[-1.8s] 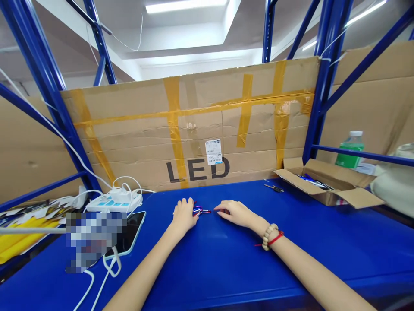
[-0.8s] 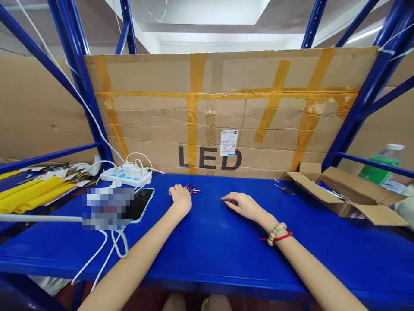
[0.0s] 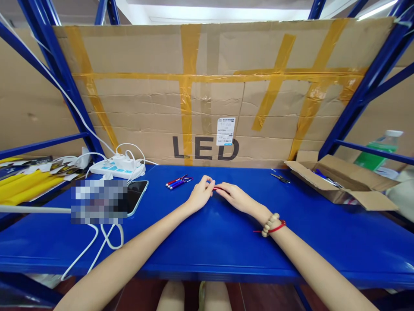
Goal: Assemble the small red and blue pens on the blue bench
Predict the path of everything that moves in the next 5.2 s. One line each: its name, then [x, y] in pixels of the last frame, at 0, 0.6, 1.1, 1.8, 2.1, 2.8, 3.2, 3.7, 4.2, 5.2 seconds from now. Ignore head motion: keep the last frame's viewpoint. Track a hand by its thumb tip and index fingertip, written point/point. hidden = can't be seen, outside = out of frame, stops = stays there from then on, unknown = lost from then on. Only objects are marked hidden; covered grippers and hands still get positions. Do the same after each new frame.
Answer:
red pen with keychain clip: [217, 187] [223, 189] [223, 189] [242, 181] stops
blue pen with keychain clip: [174, 181] [174, 181] [174, 181] [188, 181] [195, 181] [218, 193] [223, 192] [225, 187] [218, 185] [224, 189]
left hand: [215, 180]/[214, 184] [203, 172]/[208, 177] [205, 174]/[209, 178] [182, 182]/[181, 179] [200, 184]/[201, 180] [213, 184]/[211, 179] [217, 181]/[217, 177] [202, 170]/[202, 172] [214, 180]/[212, 182] [202, 174]/[205, 176]
right hand: [217, 190]/[211, 188] [217, 192]/[215, 191] [218, 191]/[215, 190] [244, 183]/[236, 179] [239, 180]/[234, 174] [214, 195]/[213, 193] [214, 191]/[221, 201] [217, 187]/[212, 187] [219, 185]/[214, 187] [218, 190]/[214, 190]

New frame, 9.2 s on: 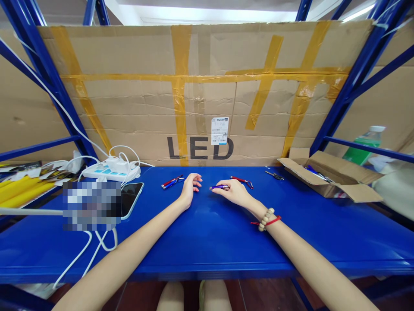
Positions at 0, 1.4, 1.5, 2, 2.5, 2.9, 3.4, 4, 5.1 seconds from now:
blue pen with keychain clip: [219, 187] [218, 187] [218, 187] [219, 188] [220, 188] [221, 189] [220, 187] [227, 184] [242, 181]
blue pen with keychain clip: [171, 185] [171, 185] [171, 185] [171, 185] [171, 185] [171, 185] [171, 185] hidden [211, 194]
left hand: [196, 174]/[200, 177] [197, 175]/[201, 177] [197, 175]/[201, 177] [197, 175]/[201, 177] [197, 175]/[201, 177] [195, 174]/[200, 175] [194, 172]/[204, 173] [180, 184]/[182, 181] [217, 184]/[212, 187]
right hand: [212, 189]/[214, 191] [211, 191]/[212, 191] [211, 191]/[213, 192] [212, 190]/[213, 192] [211, 190]/[214, 193] [211, 192]/[215, 194] [212, 189]/[213, 191] [230, 184]/[228, 184] [208, 194]/[206, 197]

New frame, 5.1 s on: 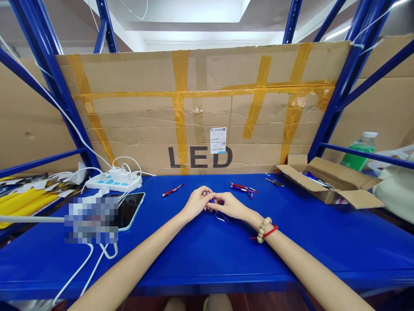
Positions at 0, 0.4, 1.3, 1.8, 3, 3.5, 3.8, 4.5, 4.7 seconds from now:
blue pen with keychain clip: [212, 203] [217, 196] [222, 192] [219, 196] stops
left hand: [217, 193]/[212, 196] [215, 193]/[212, 194] [195, 180]/[199, 181] [196, 182]/[202, 184] stops
right hand: [208, 203]/[206, 207] [212, 199]/[205, 194] [215, 191]/[212, 194] [212, 199]/[209, 199] [214, 199]/[211, 198] [216, 197]/[212, 195] [216, 197]/[212, 196] [215, 201]/[213, 201] [215, 200]/[212, 200]

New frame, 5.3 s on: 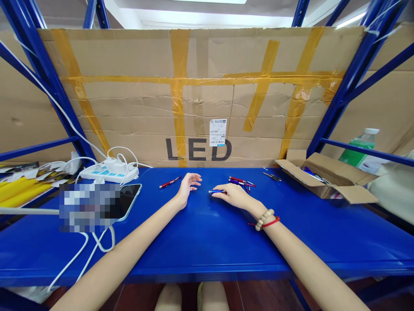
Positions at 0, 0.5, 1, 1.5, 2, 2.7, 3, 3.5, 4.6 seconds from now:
blue pen with keychain clip: [218, 191] [219, 191] [218, 192] [219, 191] [219, 192] [218, 188] [218, 188] [218, 188] [234, 184]
left hand: [194, 173]/[200, 177] [195, 174]/[201, 177] [194, 174]/[201, 178] [195, 174]/[201, 178] [195, 174]/[201, 177] [194, 173]/[201, 177] [194, 174]/[201, 177] [195, 174]/[201, 177] [174, 187]/[174, 184]
right hand: [212, 194]/[209, 194] [212, 194]/[210, 195] [211, 195]/[210, 195] [212, 193]/[210, 195] [213, 196]/[210, 195] [214, 190]/[209, 189] [214, 189]/[209, 188] [215, 188]/[209, 188] [239, 186]/[233, 183]

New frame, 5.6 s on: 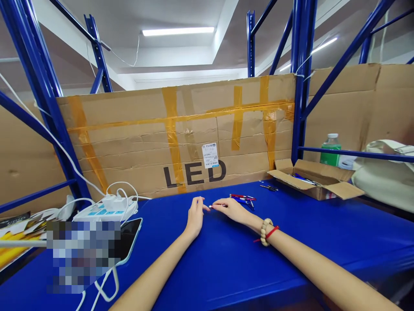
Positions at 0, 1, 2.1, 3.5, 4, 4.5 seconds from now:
red pen with keychain clip: [219, 205] [221, 210] [219, 210] [218, 212] [221, 214] [220, 210]
right hand: [213, 205]/[210, 210] [215, 209]/[212, 210] [215, 209]/[213, 209] [215, 209]/[216, 214] [213, 218]/[217, 218] [216, 210]/[214, 211]

